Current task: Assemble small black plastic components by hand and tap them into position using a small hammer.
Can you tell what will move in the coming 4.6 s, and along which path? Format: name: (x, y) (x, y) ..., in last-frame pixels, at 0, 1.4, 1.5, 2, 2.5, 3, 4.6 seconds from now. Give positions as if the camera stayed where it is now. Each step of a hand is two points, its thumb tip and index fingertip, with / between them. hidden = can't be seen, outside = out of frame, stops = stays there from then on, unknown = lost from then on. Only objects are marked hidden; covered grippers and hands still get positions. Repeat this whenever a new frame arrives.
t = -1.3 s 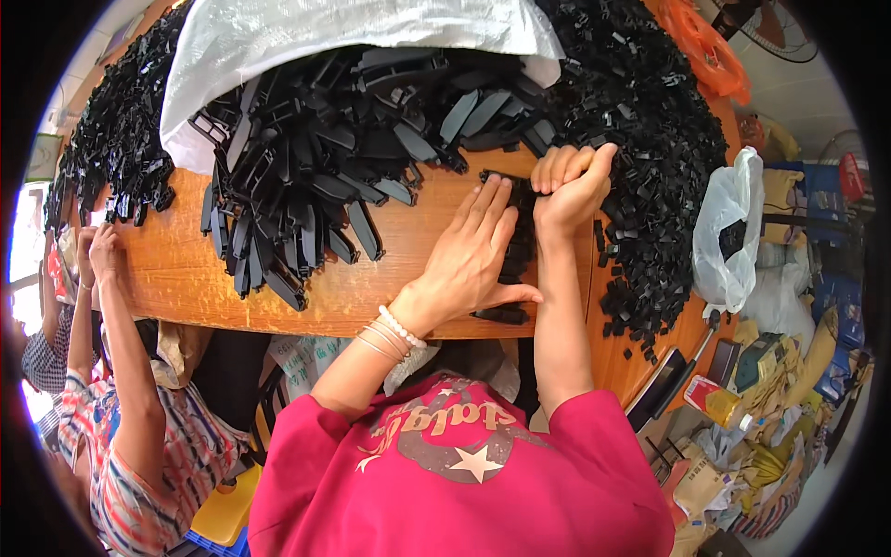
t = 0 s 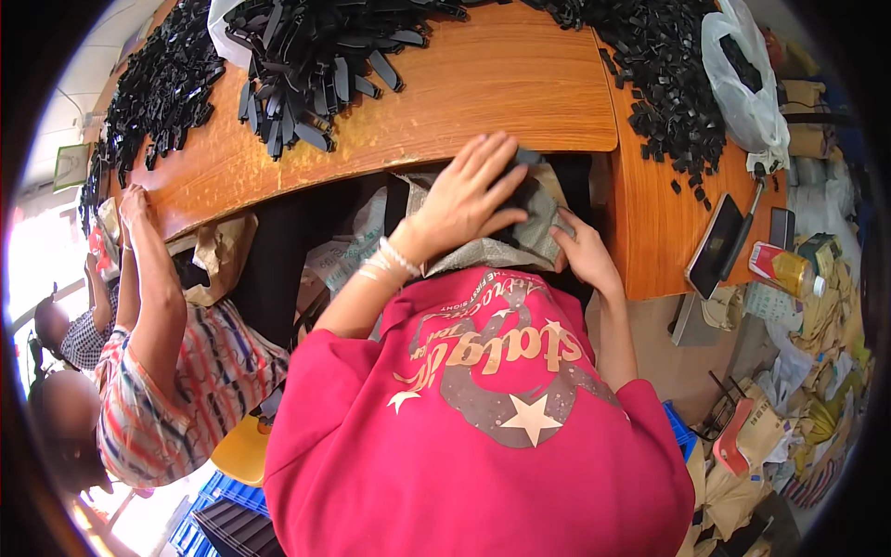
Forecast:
long black plastic part 1: hidden (529, 191) (529, 190) (527, 193) (522, 191) (509, 191) (504, 87)
small black plastic clip: hidden (576, 170) (576, 170) (550, 160) (535, 163) hidden hidden
left hand: (521, 211)/(522, 162) (544, 202)/(542, 179) (546, 203)/(543, 178) (510, 185)/(535, 163) (522, 203)/(525, 164) (516, 198)/(523, 160) (517, 148)/(535, 127)
right hand: (550, 230)/(557, 213) (605, 170)/(605, 158) (583, 175)/(584, 160) (557, 169)/(560, 150) (541, 180)/(548, 163) (534, 201)/(529, 160) (552, 139)/(559, 126)

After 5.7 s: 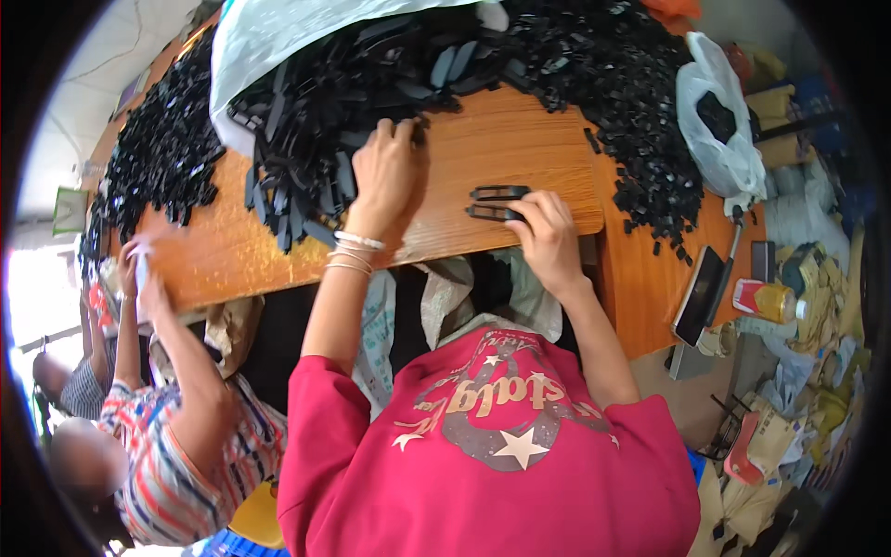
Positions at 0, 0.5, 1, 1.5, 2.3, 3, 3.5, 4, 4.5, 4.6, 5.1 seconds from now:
long black plastic part 2: (496, 213) (496, 170) stops
long black plastic part 3: hidden hidden (435, 176) (493, 246) (497, 257) (494, 264) (498, 220) (493, 186) stops
long black plastic part 4: hidden hidden hidden hidden hidden hidden hidden hidden (487, 208) (494, 211) (502, 269)
small black plastic clip: hidden hidden (567, 147) (528, 213) (513, 229) hidden hidden hidden hidden hidden hidden
left hand: (418, 140)/(413, 127) (412, 135)/(415, 119) (413, 162)/(432, 158) (492, 232)/(490, 213) (496, 257)/(499, 223) (489, 263)/(504, 238) (387, 181)/(384, 164) (359, 147)/(362, 135) (462, 199)/(482, 197) (471, 207)/(487, 197) (490, 252)/(510, 229)
right hand: (512, 224)/(517, 209) (590, 136)/(595, 131) (563, 150)/(568, 143) (526, 226)/(533, 212) (521, 240)/(526, 232) (522, 270)/(514, 241) (517, 228)/(520, 214) (586, 155)/(585, 149) (596, 149)/(603, 147) (591, 151)/(600, 150) (522, 237)/(527, 223)

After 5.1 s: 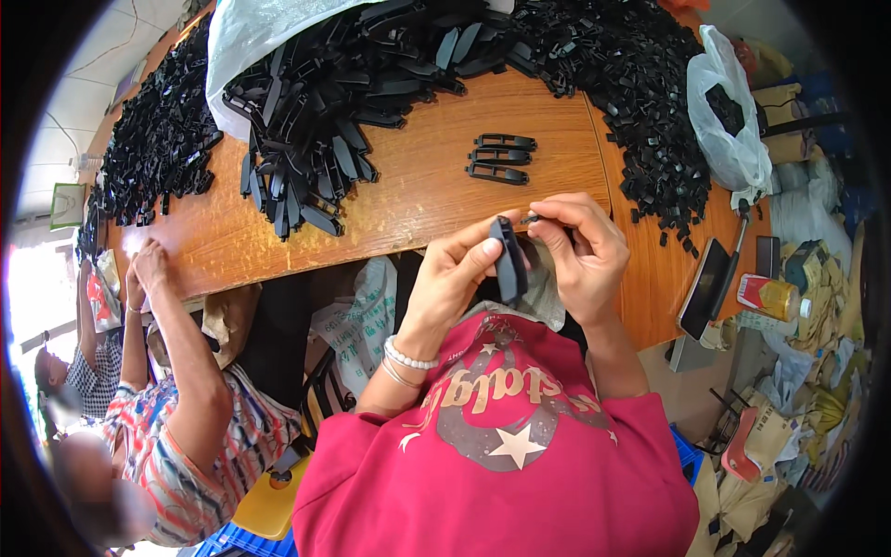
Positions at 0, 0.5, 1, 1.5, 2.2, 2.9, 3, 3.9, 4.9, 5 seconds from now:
long black plastic part 4: (508, 258) (502, 272) (493, 276) (486, 225) (500, 181) stops
long black plastic part 5: hidden hidden hidden hidden (280, 110) (464, 226) (470, 236) (519, 261) (487, 238) (493, 217)
small black plastic clip: (530, 219) (516, 239) hidden hidden hidden hidden hidden hidden hidden hidden
small black plastic clip: hidden hidden hidden hidden hidden (609, 178) (610, 178) (540, 231) hidden hidden
left hand: (496, 241)/(516, 216) (500, 258)/(504, 220) (493, 252)/(504, 223) (376, 170)/(376, 164) (284, 116)/(265, 111) (436, 218)/(445, 211) (443, 223)/(454, 216) (509, 258)/(519, 221) (460, 206)/(467, 210) (407, 161)/(409, 152)
right hand: (529, 225)/(535, 210) (520, 253)/(529, 241) (513, 274)/(511, 251) (514, 229)/(517, 215) (636, 200)/(641, 193) (605, 180)/(611, 172) (607, 179)/(612, 171) (545, 236)/(548, 220) (511, 243)/(507, 226) (517, 228)/(516, 212)

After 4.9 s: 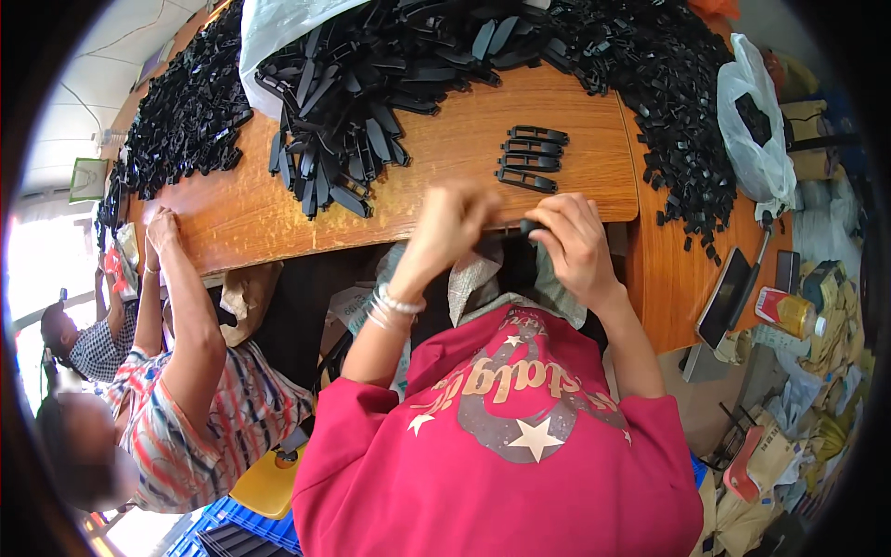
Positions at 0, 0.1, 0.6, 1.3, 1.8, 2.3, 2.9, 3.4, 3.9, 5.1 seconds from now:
long black plastic part 5: (515, 228) (521, 209) (537, 183) stops
long black plastic part 6: hidden hidden hidden (454, 125) (492, 169) (461, 173) (524, 232) (527, 244) (532, 254) (529, 189)
long black plastic part 7: hidden hidden hidden (469, 133) (488, 115) (488, 115) (488, 115) (488, 115) (488, 115) (490, 98)
small black plastic clip: hidden hidden hidden (650, 171) (647, 165) (643, 166) (571, 212) (560, 216) (543, 230) hidden
left hand: (488, 196)/(495, 200) (438, 149)/(440, 141) (409, 108)/(408, 107) (446, 136)/(449, 122) (476, 162)/(480, 141) (450, 171)/(467, 151) (503, 211)/(554, 210) (511, 231)/(539, 214) (529, 251)/(535, 222) (489, 110)/(490, 91)
right hand: (537, 236)/(535, 218) (543, 222)/(543, 206) (619, 179)/(622, 177) (648, 179)/(653, 169) (649, 173)/(652, 160) (643, 169)/(645, 160) (570, 214)/(575, 206) (562, 228)/(561, 211) (551, 238)/(555, 226) (542, 203)/(547, 186)

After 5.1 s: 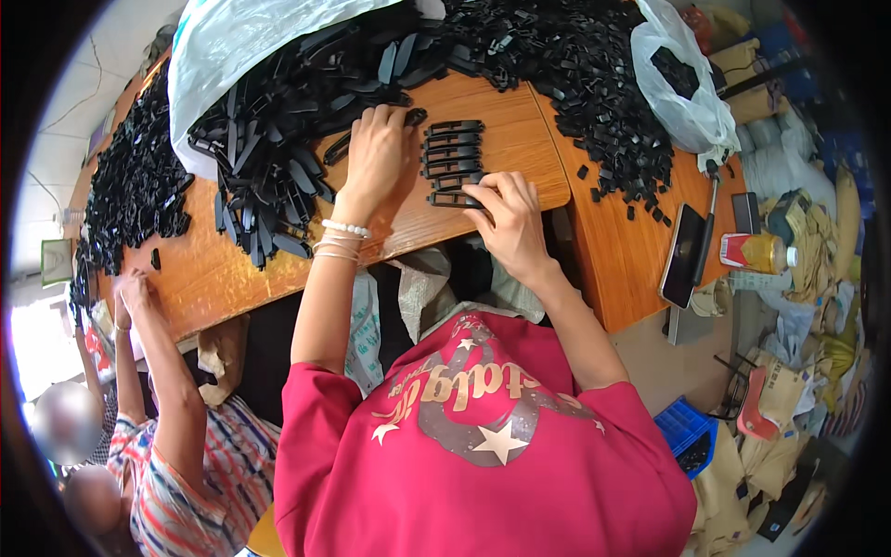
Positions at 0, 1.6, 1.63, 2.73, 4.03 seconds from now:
long black plastic part 7: (404, 120) (465, 258) (463, 256) (456, 187) (456, 187)
long black plastic part 8: (338, 148) (338, 148) (338, 148) (356, 157) (472, 268)
left hand: (406, 132)/(404, 113) (464, 267)/(461, 225) (463, 266)/(460, 225) (352, 173)/(352, 151) (465, 274)/(476, 234)
right hand: (473, 209)/(474, 192) (480, 244)/(478, 224) (482, 247)/(477, 224) (509, 192)/(515, 183) (493, 246)/(501, 232)

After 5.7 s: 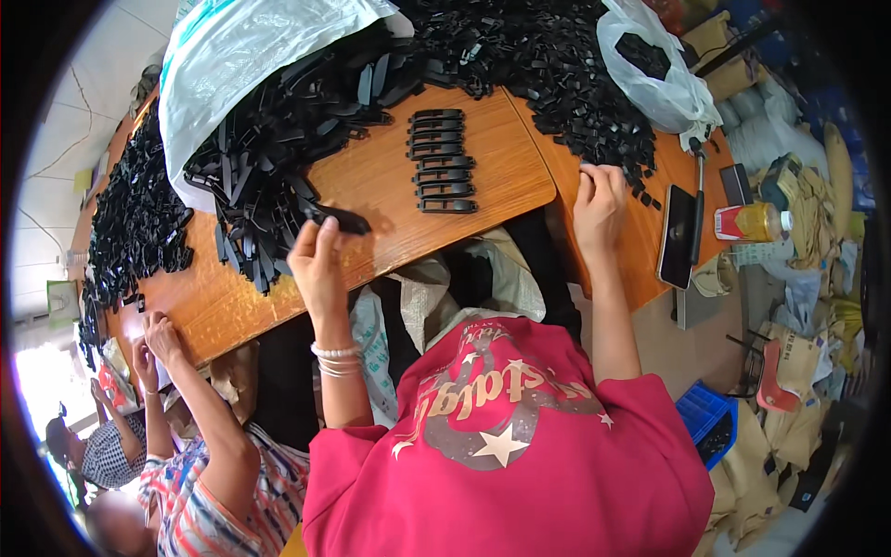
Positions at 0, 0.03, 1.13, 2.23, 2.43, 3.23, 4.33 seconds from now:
small hammer: (699, 194) (699, 194) (699, 194) (699, 194) (699, 194) (685, 199) (505, 228)
long black plastic part 9: (338, 219) (349, 225) (453, 279) (452, 284) (464, 243) (443, 221) (457, 218)
left hand: (327, 219)/(330, 205) (334, 222)/(340, 208) (429, 257)/(472, 248) (444, 270)/(464, 274) (450, 261)/(447, 243) (433, 237)/(435, 222) (444, 242)/(459, 214)
right hand: (584, 173)/(585, 169) (586, 173)/(588, 166) (472, 254)/(474, 242) (473, 280)/(463, 261) (502, 244)/(501, 221) (679, 216)/(680, 193) (536, 255)/(521, 217)

